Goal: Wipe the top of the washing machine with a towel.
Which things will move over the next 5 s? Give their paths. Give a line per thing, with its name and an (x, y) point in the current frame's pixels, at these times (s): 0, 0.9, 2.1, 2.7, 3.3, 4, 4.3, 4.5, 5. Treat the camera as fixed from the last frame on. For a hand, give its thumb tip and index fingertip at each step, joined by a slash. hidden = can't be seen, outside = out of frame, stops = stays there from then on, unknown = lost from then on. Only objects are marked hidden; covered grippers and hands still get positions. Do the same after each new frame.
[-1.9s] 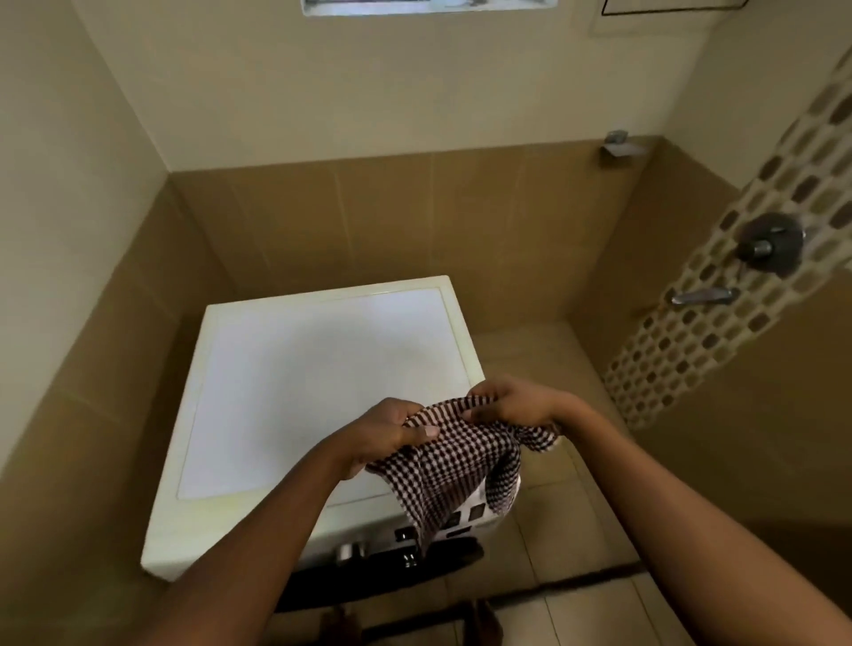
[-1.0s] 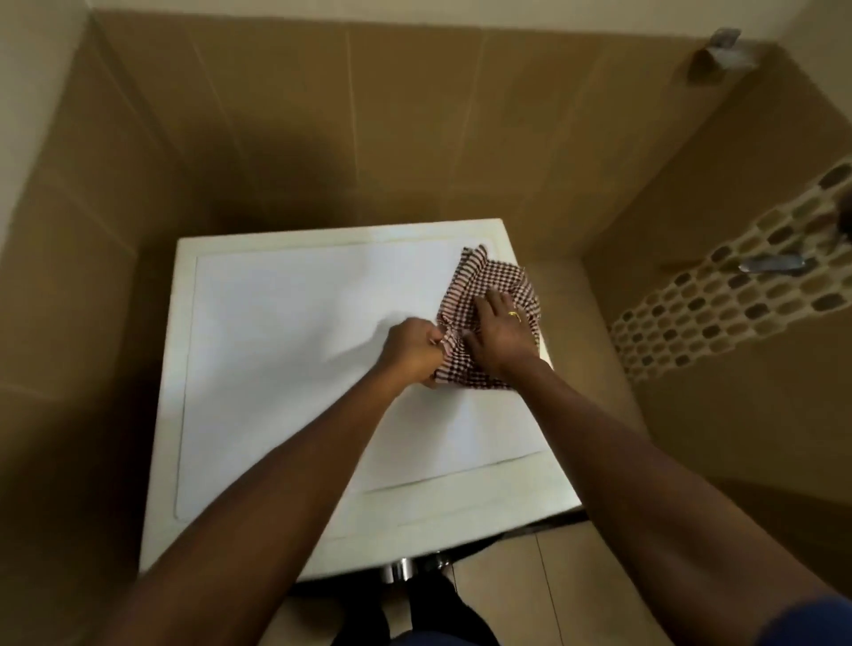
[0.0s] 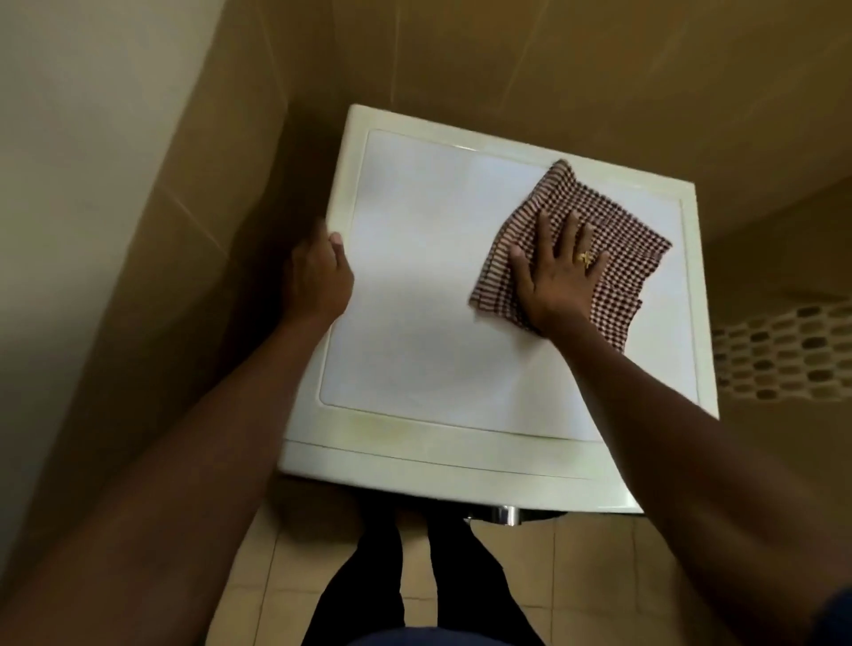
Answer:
red-and-white checkered towel: (570, 256) (454, 193) (455, 174) (433, 227) (436, 236) (366, 347) (375, 376) (395, 400) (387, 403)
left hand: (332, 237)/(322, 229) (335, 232)/(322, 234) (337, 235)/(323, 233) (336, 235)/(322, 232) (301, 354)/(296, 350) (282, 355)/(267, 349) (295, 349)/(281, 349) (300, 349)/(259, 344) (296, 350)/(256, 335)
right hand: (519, 250)/(549, 217) (395, 199)/(423, 163) (404, 166)/(433, 129) (379, 255)/(382, 204) (397, 251)/(388, 210) (317, 391)/(309, 333) (308, 405)/(322, 345) (355, 435)/(356, 377) (334, 440)/(335, 382)

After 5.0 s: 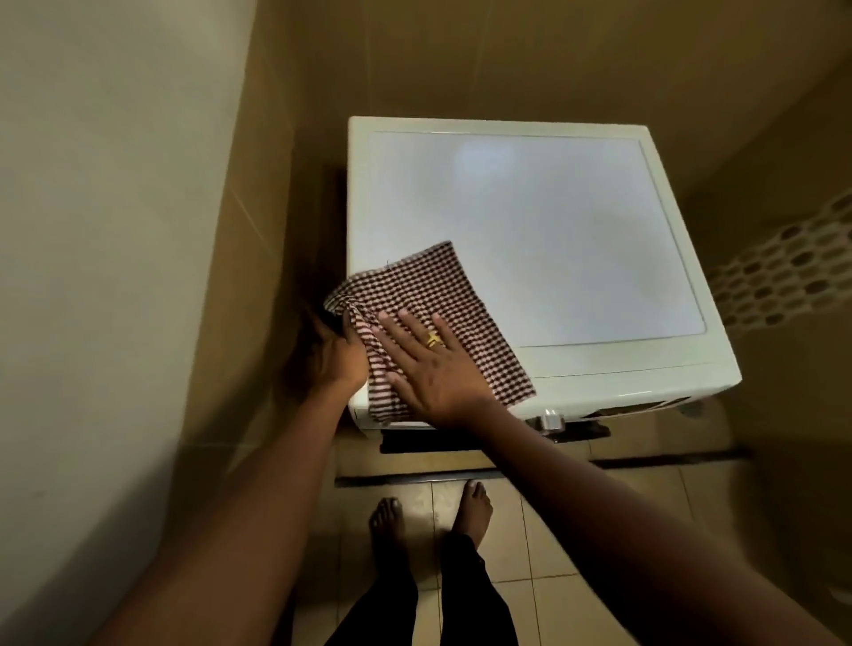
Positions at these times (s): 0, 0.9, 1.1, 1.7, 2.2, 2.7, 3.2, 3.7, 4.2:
red-and-white checkered towel: (429, 333) (440, 338) (476, 344) (530, 347) (539, 346) (594, 346) (665, 344) (707, 341) (676, 317)
left hand: (343, 313)/(305, 313) (345, 310)/(311, 310) (346, 310)/(309, 311) (348, 309)/(311, 310) (470, 306)/(467, 282) (517, 319)/(501, 288) (519, 317)/(499, 292) (582, 300)/(566, 272) (582, 295)/(560, 267)
right hand: (391, 371)/(383, 324) (385, 362)/(392, 315) (445, 369)/(447, 339) (471, 351)/(494, 310) (486, 362)/(493, 320) (563, 386)/(561, 340) (636, 367)/(639, 325) (689, 344)/(696, 320) (652, 318)/(661, 291)

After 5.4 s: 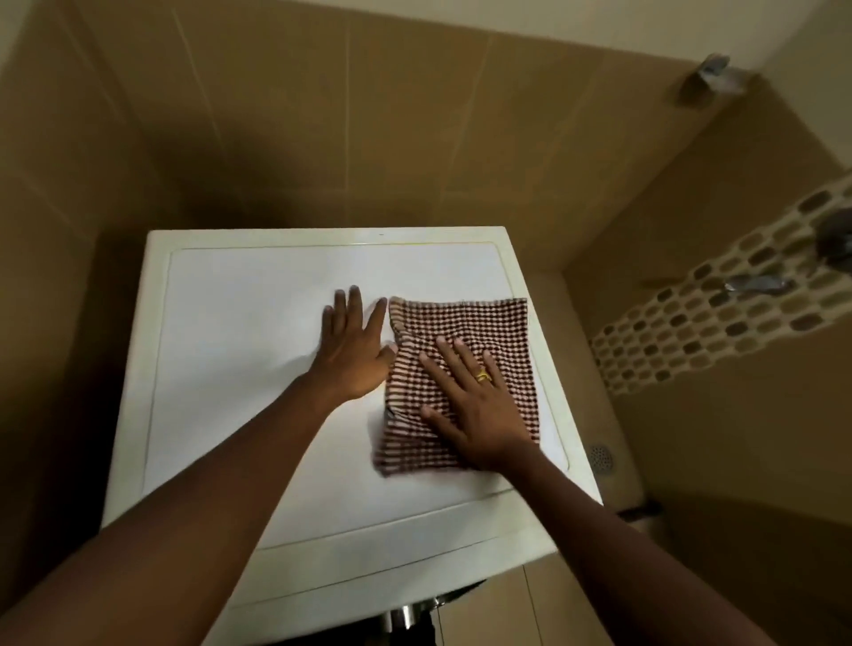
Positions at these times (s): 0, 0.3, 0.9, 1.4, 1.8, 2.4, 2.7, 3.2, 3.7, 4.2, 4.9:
red-and-white checkered towel: (459, 382) (487, 340) (446, 289) (459, 263) (394, 265) (301, 296) (253, 286) (181, 278) (236, 284) (286, 286) (473, 309)
left hand: (391, 343)/(379, 295) (399, 359)/(382, 297) (394, 362)/(379, 298) (395, 361)/(382, 296) (395, 360)/(379, 299) (134, 349)/(111, 356) (130, 349)/(138, 365) (134, 350)/(138, 360) (137, 350)/(139, 363) (141, 350)/(140, 372) (410, 318)/(412, 274)
right hand: (429, 402)/(433, 350) (455, 339)/(482, 304) (418, 305)/(419, 264) (437, 259)/(452, 223) (367, 267)/(368, 234) (257, 300)/(273, 255) (204, 278)/(226, 240) (132, 288)/(124, 258) (178, 278)/(212, 244) (257, 312)/(255, 270) (432, 318)/(446, 278)

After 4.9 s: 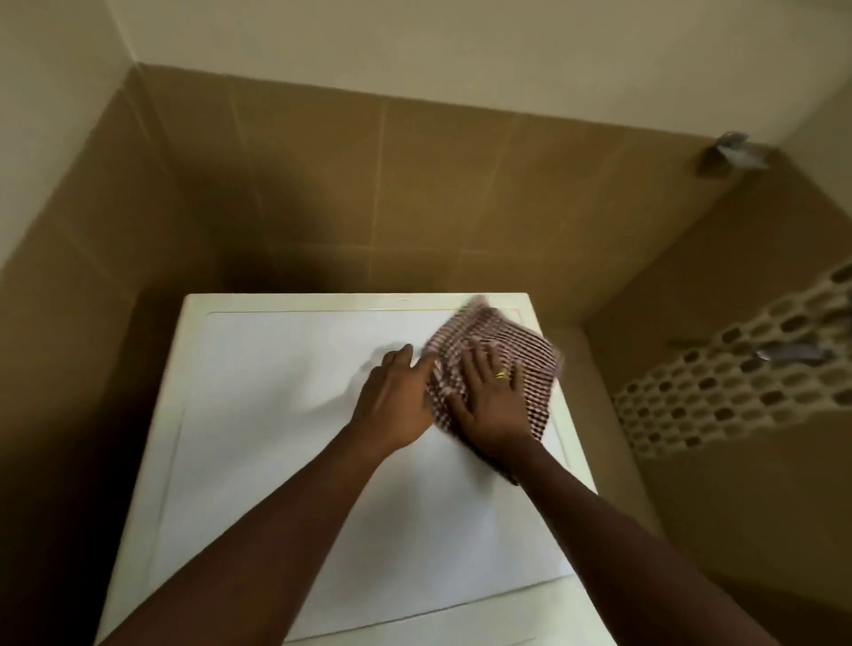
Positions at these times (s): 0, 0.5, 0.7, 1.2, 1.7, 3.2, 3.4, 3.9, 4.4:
red-and-white checkered towel: (493, 380) (509, 356) (536, 440) (548, 490) (572, 547) outside outside outside (532, 635)
left hand: (429, 390)/(432, 344) (464, 423)/(452, 376) (474, 448)/(460, 361) (481, 468)/(480, 403) (493, 580)/(494, 521) outside outside outside/(103, 627) (414, 626)/(408, 556)
right hand: (451, 387)/(466, 346) (486, 366)/(503, 328) (514, 468)/(521, 411) (547, 511)/(562, 451) (562, 578)/(581, 517) outside outside outside outside/(511, 589)

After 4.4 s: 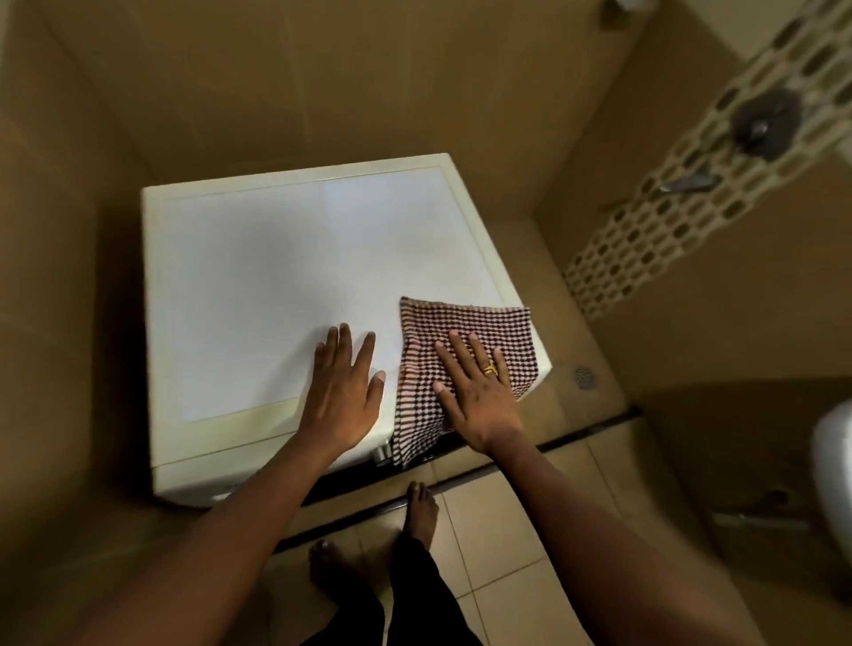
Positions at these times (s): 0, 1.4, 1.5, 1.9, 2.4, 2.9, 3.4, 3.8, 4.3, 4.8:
red-and-white checkered towel: (462, 366) (378, 193) (355, 202) (273, 210) (189, 218) (208, 311) (225, 391) (257, 394) (302, 387) (282, 256)
left hand: (377, 371)/(366, 334) (365, 265)/(374, 228) (336, 260)/(349, 237) (149, 293)/(118, 288) (130, 290)/(114, 286) (131, 312)/(113, 311) (191, 402)/(145, 406) (230, 402)/(175, 397) (257, 364)/(247, 351) (218, 277)/(198, 256)
right hand: (440, 384)/(445, 344) (344, 195)/(344, 169) (325, 212)/(317, 185) (230, 204)/(239, 175) (133, 211)/(144, 182) (153, 347)/(145, 305) (240, 390)/(237, 358) (293, 373)/(321, 352) (343, 339)/(354, 353) (364, 253)/(369, 273)

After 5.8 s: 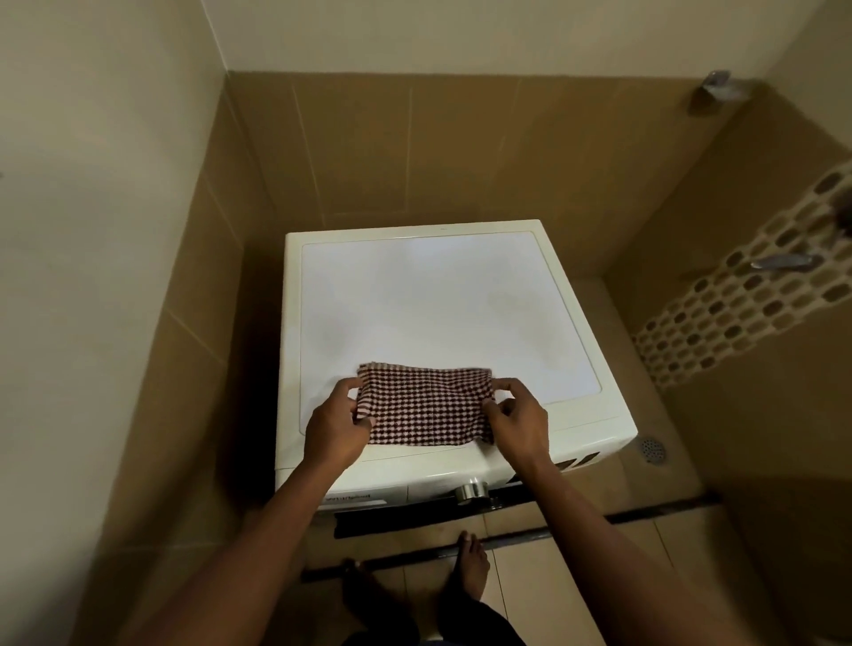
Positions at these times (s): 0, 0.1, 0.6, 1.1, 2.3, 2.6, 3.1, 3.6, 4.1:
red-and-white checkered towel: (425, 405) (427, 409) (425, 418) (403, 409) (655, 347) (759, 369) (835, 252) outside outside
left hand: (368, 419)/(358, 381) (372, 424)/(356, 388) (361, 413)/(354, 419) (393, 424)/(376, 434) (630, 322)/(624, 320) (751, 334)/(726, 335) (821, 247)/(790, 234) outside outside
right hand: (491, 402)/(492, 388) (493, 415)/(501, 393) (475, 436)/(507, 404) (418, 398)/(436, 380) (698, 346)/(696, 352) (814, 349)/(788, 357) outside outside outside

